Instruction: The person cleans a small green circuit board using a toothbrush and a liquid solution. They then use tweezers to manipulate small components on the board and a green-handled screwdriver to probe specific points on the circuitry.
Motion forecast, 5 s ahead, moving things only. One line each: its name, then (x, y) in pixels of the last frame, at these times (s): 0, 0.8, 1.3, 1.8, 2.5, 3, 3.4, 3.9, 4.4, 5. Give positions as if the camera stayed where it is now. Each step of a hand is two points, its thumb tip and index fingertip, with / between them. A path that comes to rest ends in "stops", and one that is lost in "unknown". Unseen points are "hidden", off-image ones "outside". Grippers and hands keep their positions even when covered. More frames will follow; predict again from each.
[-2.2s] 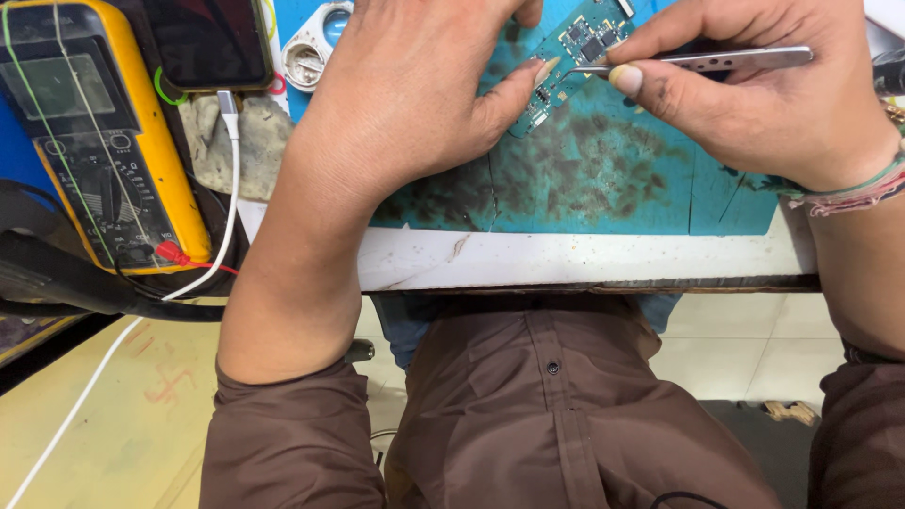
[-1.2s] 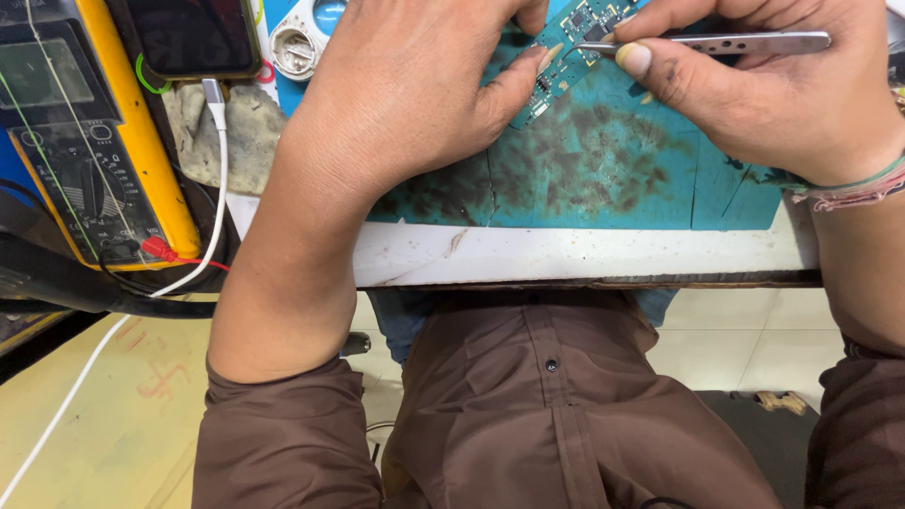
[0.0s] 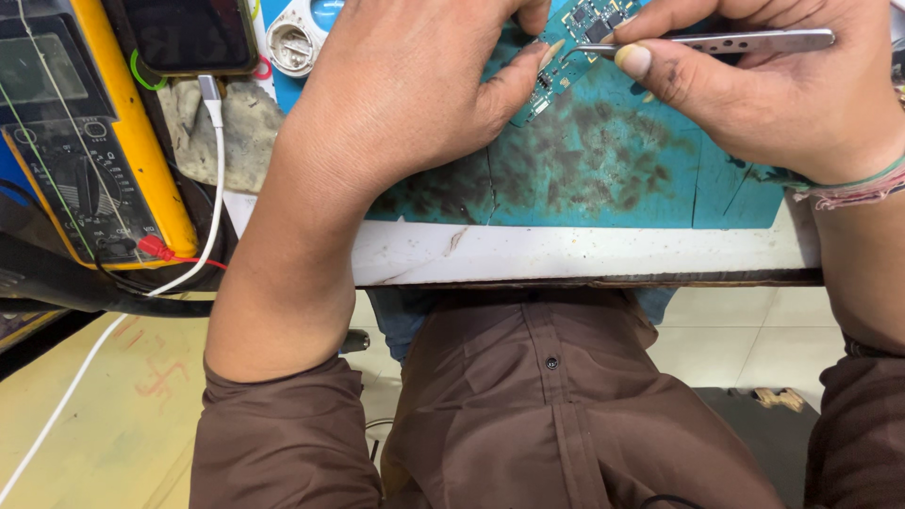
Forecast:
curved metal tweezers: (710, 42) (732, 21) (670, 100) (667, 101) (669, 101) (665, 106) (668, 109) (663, 109) stops
right hand: (656, 61)/(646, 48) (670, 46)/(665, 28) (644, 98)/(617, 66) (637, 96)/(616, 66) (635, 96)/(614, 70) (629, 97)/(612, 69) (628, 105)/(614, 79) (627, 104)/(614, 83) (633, 92)/(622, 73) (630, 95)/(618, 73)

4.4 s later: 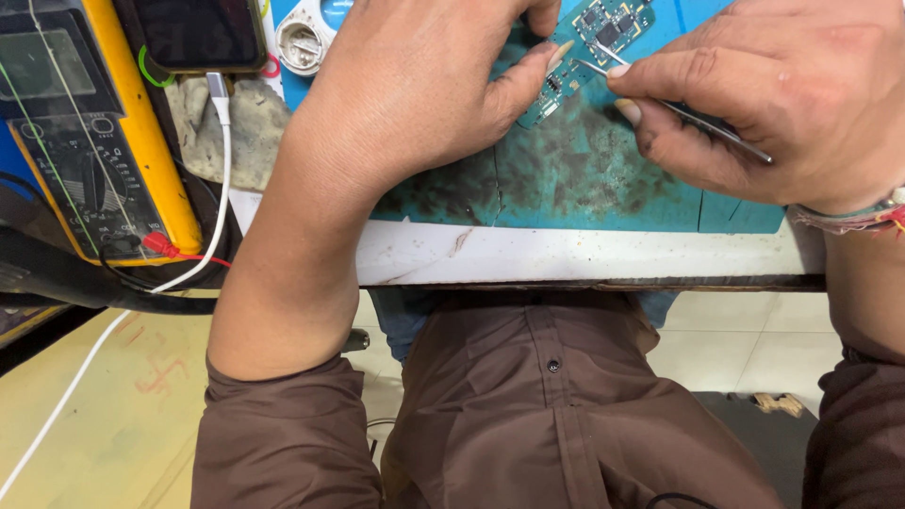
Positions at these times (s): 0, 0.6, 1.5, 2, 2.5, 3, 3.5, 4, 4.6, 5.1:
curved metal tweezers: (676, 109) (672, 110) (682, 85) (753, 34) (711, 72) (690, 77) (694, 79) (691, 72) stops
left hand: (539, 55)/(521, 32) (536, 59)/(523, 29) (571, 50)/(555, 11) (553, 9)/outside (541, 69)/(518, 17) (532, 78)/(512, 40) (531, 78)/(515, 43) (523, 78)/(515, 43) (530, 74)/(516, 43) (521, 71)/(521, 35)
right hand: (645, 99)/(635, 79) (642, 102)/(631, 79) (640, 80)/(643, 46) (703, 25)/outside (643, 76)/(632, 48) (630, 88)/(620, 61) (632, 85)/(619, 64) (632, 80)/(622, 53) (633, 71)/(622, 43) (630, 73)/(621, 45)

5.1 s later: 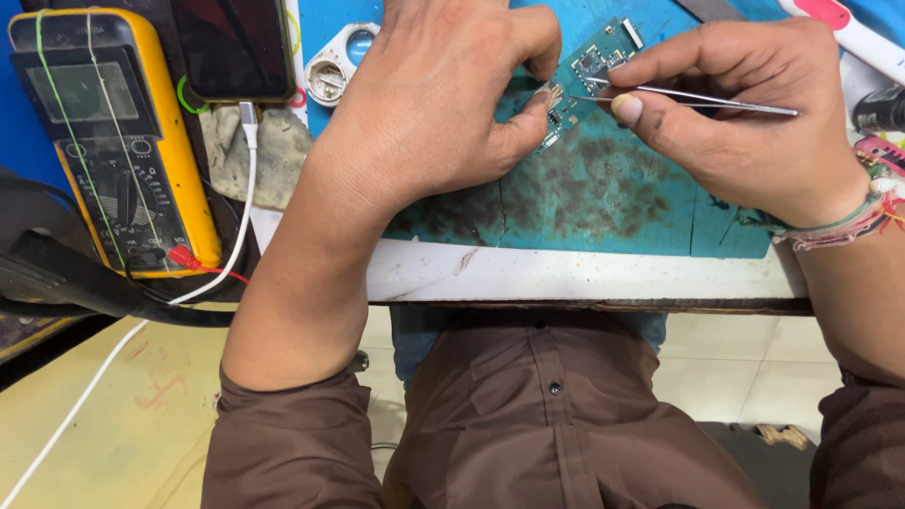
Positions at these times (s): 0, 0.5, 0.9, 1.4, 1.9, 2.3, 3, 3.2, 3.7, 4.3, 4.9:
left hand: (532, 99)/(533, 67) (533, 96)/(527, 68) (536, 95)/(534, 64) (548, 95)/(531, 64) stops

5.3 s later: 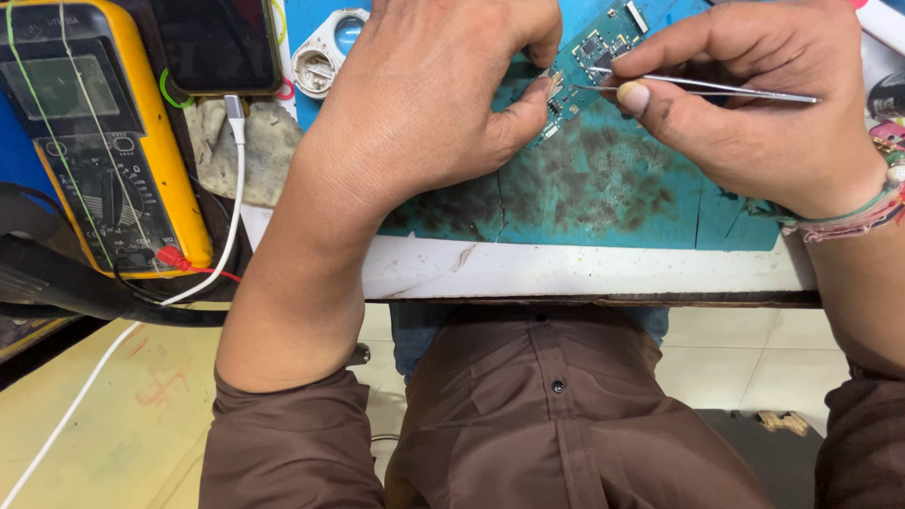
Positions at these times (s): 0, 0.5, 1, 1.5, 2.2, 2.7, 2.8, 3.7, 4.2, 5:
small green circuit board: (580, 71) (578, 72) (578, 70) (576, 73) (583, 95) (577, 97) (577, 97) (576, 92) stops
curved metal tweezers: (699, 88) (696, 90) (695, 88) (695, 87) (729, 77) (716, 67) (730, 62) (705, 99) stops
left hand: (538, 88)/(528, 55) (536, 91)/(528, 52) (546, 90)/(528, 57) (539, 92)/(524, 59) (550, 97)/(525, 76) (536, 128)/(543, 66) (542, 64)/(541, 20) (544, 115)/(564, 7) (550, 116)/outside (547, 116)/outside
right hand: (633, 87)/(625, 67) (635, 92)/(627, 69) (631, 88)/(623, 65) (634, 91)/(622, 66) (675, 66)/(645, 39) (667, 72)/(657, 10) (666, 63)/(678, 15) (647, 108)/(641, 86) (645, 116)/(636, 94) (645, 119)/(635, 93)

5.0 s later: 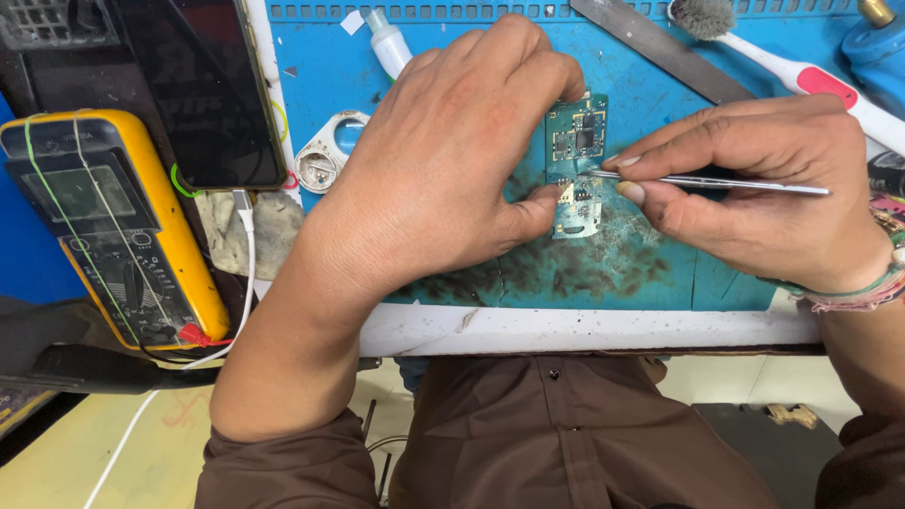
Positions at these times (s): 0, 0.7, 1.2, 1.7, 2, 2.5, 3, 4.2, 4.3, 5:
small green circuit board: (575, 165) (577, 166) (577, 166) (575, 167) (576, 168) (574, 168) (573, 170) (559, 164) (558, 166) (562, 145)
curved metal tweezers: (707, 181) (708, 184) (709, 183) (705, 183) (709, 183) (703, 186) (719, 179) (707, 81) stops
left hand: (548, 197)/(564, 98) (548, 197)/(559, 100) (551, 199)/(562, 99) (548, 202)/(562, 99) (552, 201)/(564, 103) (550, 201)/(564, 98) (552, 196)/(562, 104) (562, 225)/(499, 147) (545, 226)/(493, 152) (529, 196)/(472, 170)
right hand: (648, 196)/(638, 169) (648, 196)/(638, 171) (645, 196)/(638, 169) (646, 195)/(640, 169) (648, 195)/(639, 171) (649, 197)/(637, 175) (654, 189)/(649, 172) (794, 188)/(823, 170) (808, 199)/(836, 181) (843, 253)/(857, 226)

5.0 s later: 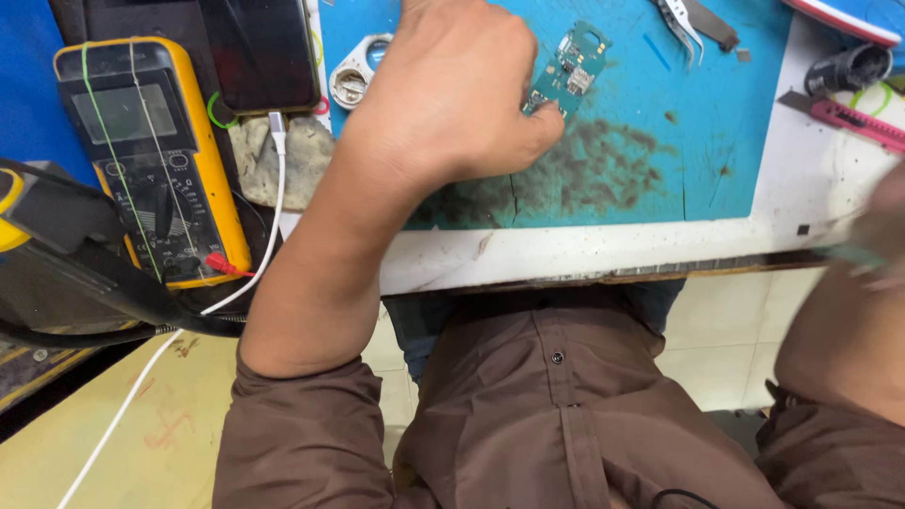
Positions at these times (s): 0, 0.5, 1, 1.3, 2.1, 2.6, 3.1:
green-handled soldering iron: hidden (681, 186) (675, 180) (672, 177) (673, 177) (673, 177) (694, 169)
left hand: (536, 118)/(486, 100) (540, 132)/(569, 51) (544, 129)/(571, 44) (542, 127)/(572, 35) (543, 131)/(572, 36) (540, 131)/(569, 37) (547, 136)/(573, 43)
right hand: (809, 128)/(820, 111) (665, 175)/(681, 158) (655, 173)/(675, 157) (653, 172)/(673, 156) (657, 169)/(672, 156) (657, 170)/(672, 155) (690, 162)/(708, 150)

